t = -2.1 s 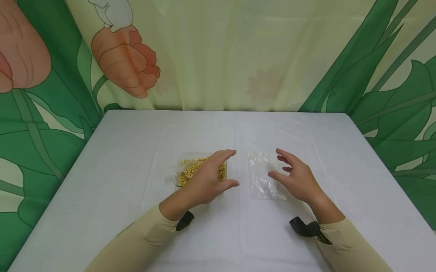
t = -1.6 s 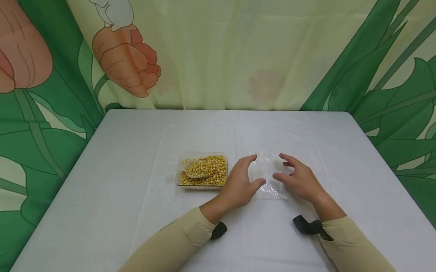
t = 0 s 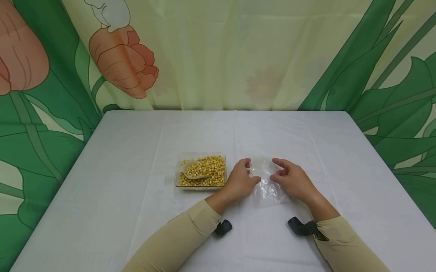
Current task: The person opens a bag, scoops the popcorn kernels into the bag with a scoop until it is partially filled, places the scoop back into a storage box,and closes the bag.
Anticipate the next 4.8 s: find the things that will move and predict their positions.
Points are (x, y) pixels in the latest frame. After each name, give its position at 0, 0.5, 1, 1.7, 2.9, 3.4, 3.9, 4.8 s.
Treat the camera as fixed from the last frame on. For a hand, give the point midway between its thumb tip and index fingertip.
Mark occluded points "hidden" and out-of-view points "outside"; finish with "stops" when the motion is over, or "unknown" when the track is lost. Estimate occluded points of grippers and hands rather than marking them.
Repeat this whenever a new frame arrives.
clear plastic zip bag: (266, 181) (266, 180) (264, 160) (261, 158) (260, 148) (247, 147) (260, 153) (259, 158)
left hand: (258, 169) (258, 165) (251, 148) (257, 161) (264, 161) (259, 164) (255, 168) (250, 167)
right hand: (274, 169) (276, 164) (278, 157) (275, 160) (264, 163) (267, 165) (282, 160) (280, 156)

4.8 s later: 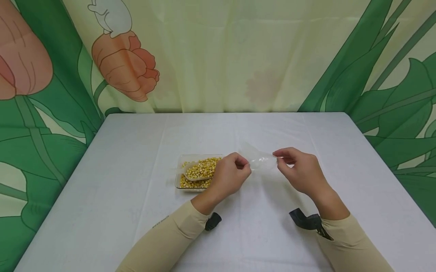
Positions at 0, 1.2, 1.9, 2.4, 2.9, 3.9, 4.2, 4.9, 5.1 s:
clear plastic zip bag: (259, 159) (255, 165) (254, 165) (248, 168) (246, 169) stops
left hand: (250, 168) (243, 165) (234, 161) (217, 164) (196, 164) (176, 173) (176, 174) (173, 169) (172, 168)
right hand: (280, 157) (268, 160) (265, 161) (257, 164) (254, 165) stops

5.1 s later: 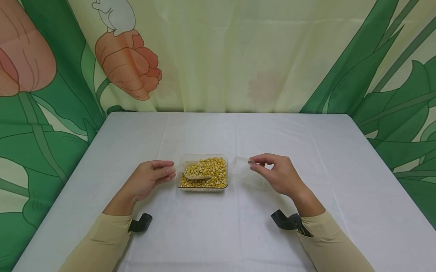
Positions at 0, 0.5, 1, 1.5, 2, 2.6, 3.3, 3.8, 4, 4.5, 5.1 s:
translucent plastic scoop: (193, 172) (191, 169) (188, 171) (185, 169) (182, 168) (190, 164) (212, 163) (216, 165) (218, 166) stops
left hand: (173, 168) (169, 166) (166, 166) (160, 164) (158, 163) (165, 159) (185, 158) (193, 160) (195, 160) (198, 160) (199, 160)
right hand: (253, 165) (252, 165) (252, 165) (251, 165) (251, 165) (249, 164) (245, 164) stops

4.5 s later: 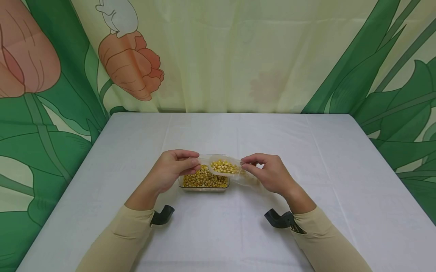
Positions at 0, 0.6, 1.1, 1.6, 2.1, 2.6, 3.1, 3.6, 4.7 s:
translucent plastic scoop: (220, 165) (221, 165) (219, 164) (216, 166) (198, 168) (183, 169) (181, 168) (186, 167) (192, 169)
left hand: (199, 160) (201, 159) (200, 160) (196, 165) (175, 164) (159, 164) (160, 164) (167, 162) (176, 167)

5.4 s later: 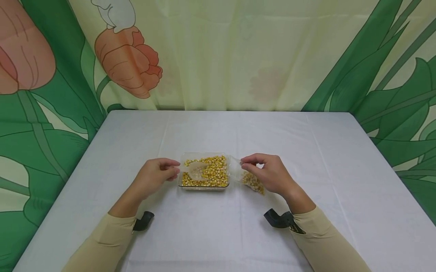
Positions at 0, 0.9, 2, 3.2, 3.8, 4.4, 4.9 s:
left hand: (180, 168) (184, 167) (180, 166) (176, 165) (172, 163) stops

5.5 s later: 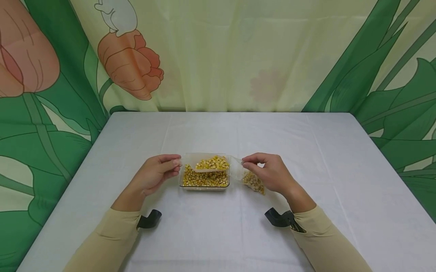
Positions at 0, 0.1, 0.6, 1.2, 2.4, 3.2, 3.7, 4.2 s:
translucent plastic scoop: (206, 163) (210, 164) (216, 164) (220, 165) (227, 165) (225, 164) (225, 166) (220, 164)
left hand: (181, 160) (183, 160) (190, 160) (196, 159) (208, 159) (206, 159) (205, 161) (200, 158)

